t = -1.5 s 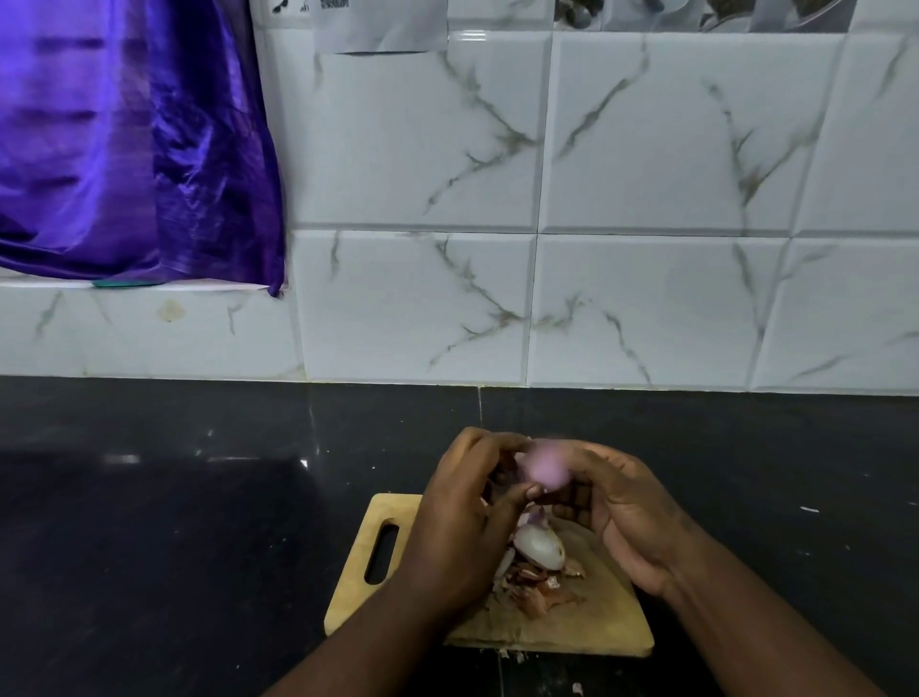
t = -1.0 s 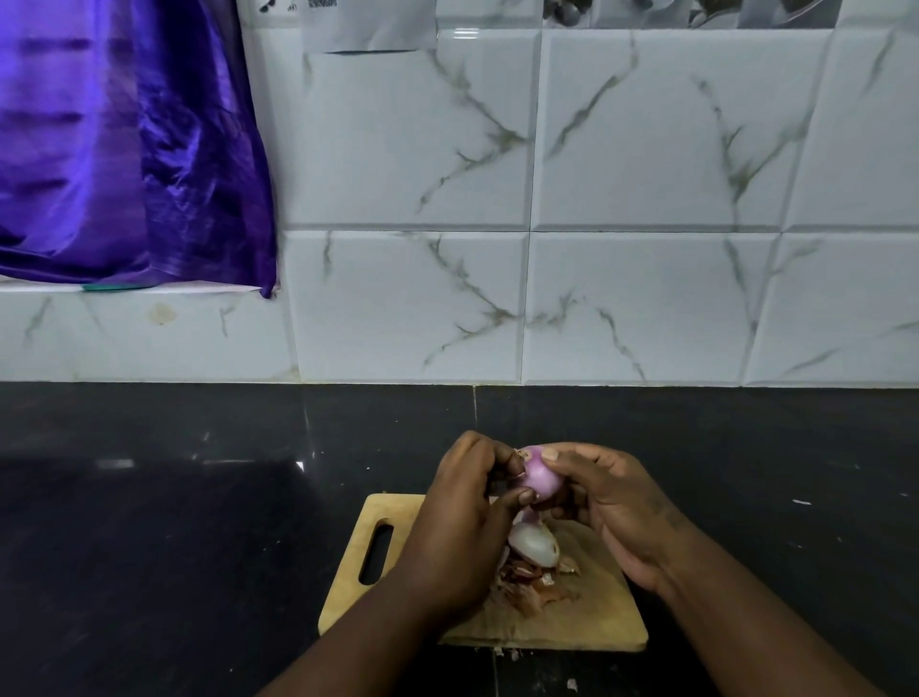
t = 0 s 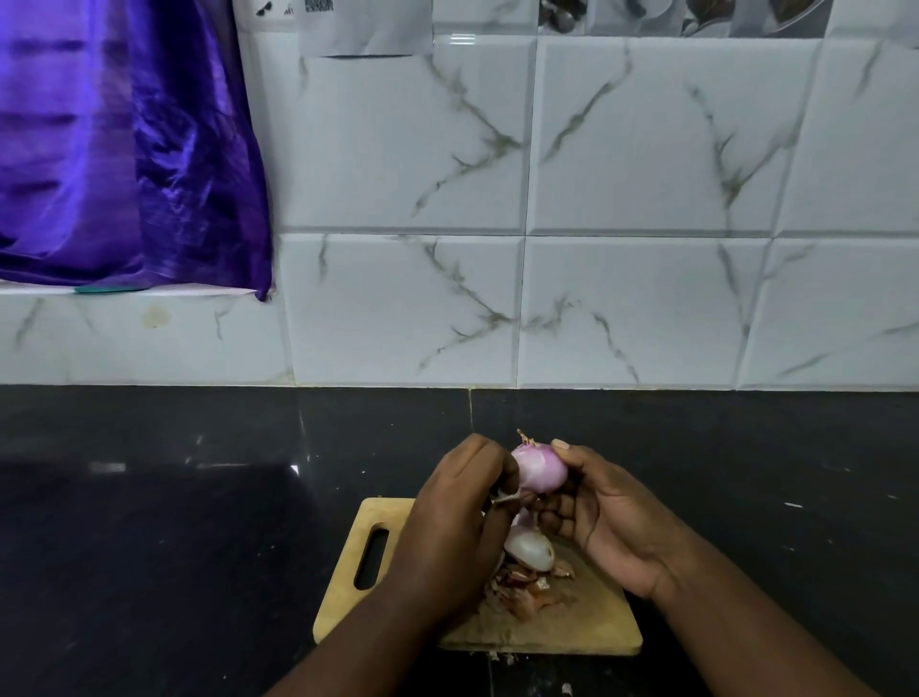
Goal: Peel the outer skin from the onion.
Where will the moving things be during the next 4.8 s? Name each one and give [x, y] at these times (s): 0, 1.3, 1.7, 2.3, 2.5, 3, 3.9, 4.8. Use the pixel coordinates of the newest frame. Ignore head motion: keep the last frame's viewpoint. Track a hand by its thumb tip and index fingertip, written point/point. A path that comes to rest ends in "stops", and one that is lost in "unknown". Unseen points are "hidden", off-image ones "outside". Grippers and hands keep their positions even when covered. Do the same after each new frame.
left hand: [508, 490]/[510, 492] [481, 467]/[482, 489] [494, 460]/[495, 488] [479, 465]/[479, 498] [488, 489]/[495, 493] [498, 461]/[508, 477] [501, 477]/[506, 480] [511, 510]/[498, 518]
right hand: [552, 450]/[518, 460] [546, 471]/[513, 435] [548, 464]/[515, 433] [551, 467]/[512, 428] [566, 452]/[520, 422] [551, 457]/[520, 426] [524, 484]/[531, 442] [542, 455]/[530, 453]

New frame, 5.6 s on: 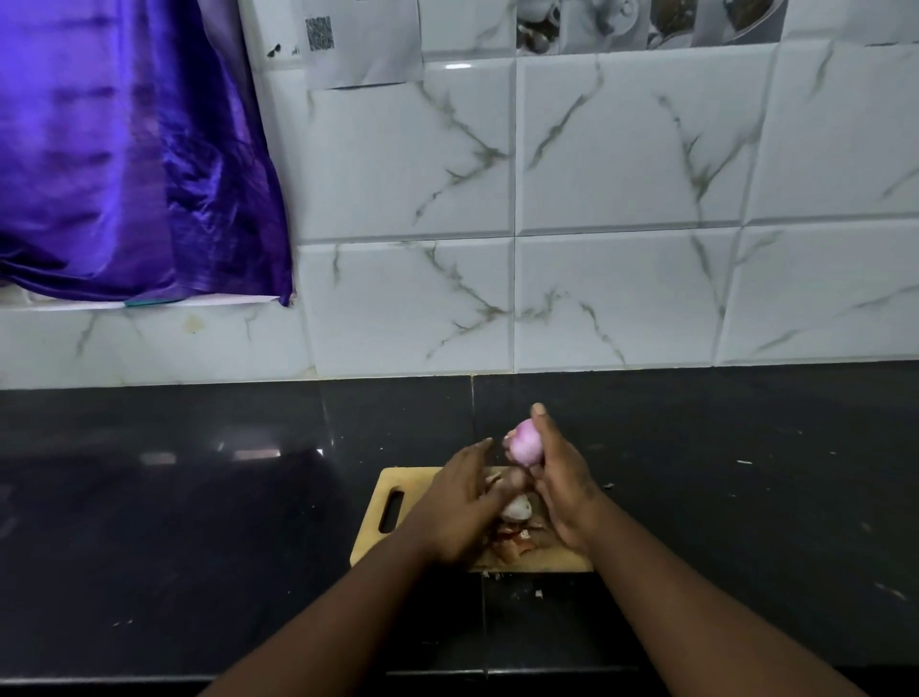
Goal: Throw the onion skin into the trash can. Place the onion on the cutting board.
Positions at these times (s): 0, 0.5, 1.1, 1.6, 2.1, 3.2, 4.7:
red onion: [526, 443] [531, 446] [519, 446] [517, 461] [401, 487] outside [502, 473]
pile of onion skins: [515, 523] [515, 514] [496, 496] [478, 480] [337, 521] outside hidden
left hand: [530, 469]/[514, 445] [540, 527]/[514, 448] [516, 461]/[521, 464] [457, 456]/[482, 454] [302, 490]/[332, 461] outside [408, 456]/[438, 454]
right hand: [532, 409]/[499, 443] [539, 410]/[511, 437] [537, 411]/[497, 445] [545, 436]/[481, 447] [439, 455]/[361, 463] outside [511, 429]/[483, 465]

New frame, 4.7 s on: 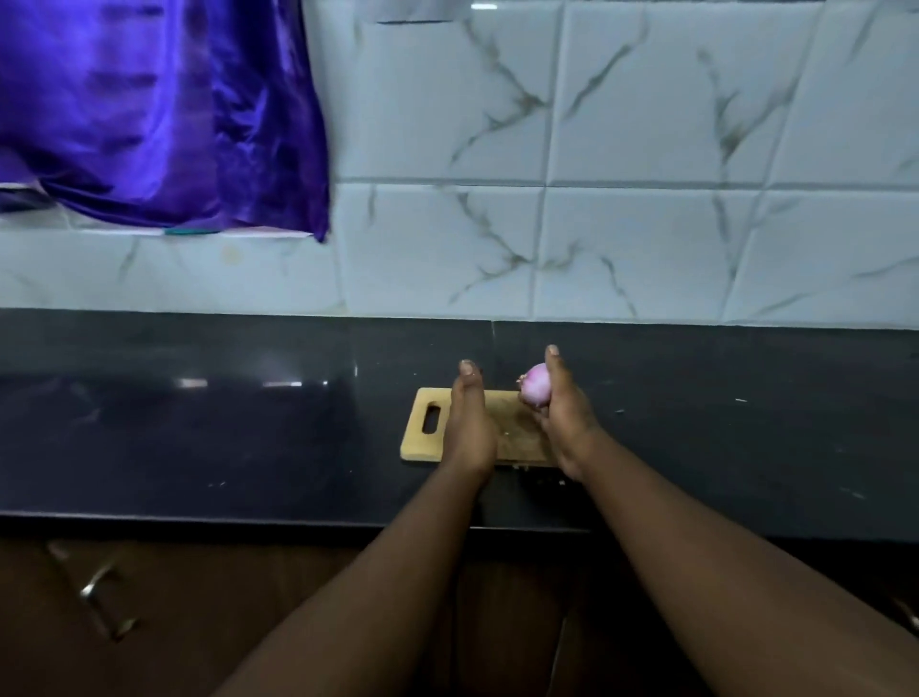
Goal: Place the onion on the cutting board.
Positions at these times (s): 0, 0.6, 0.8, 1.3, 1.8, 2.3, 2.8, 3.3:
red onion: [537, 384] [347, 474] [49, 685] outside [293, 523] [504, 405] stops
left hand: [463, 359]/[480, 367] [326, 484]/[356, 474] outside/[71, 678] outside [256, 541]/[280, 540] [495, 415]/[490, 408] [494, 415]/[490, 394] [479, 415]/[482, 407]
right hand: [547, 346]/[520, 377] [359, 436]/[328, 473] outside/[43, 690] outside [298, 565]/[311, 511] [506, 419]/[514, 406] [512, 410]/[505, 406] [530, 415]/[508, 393]

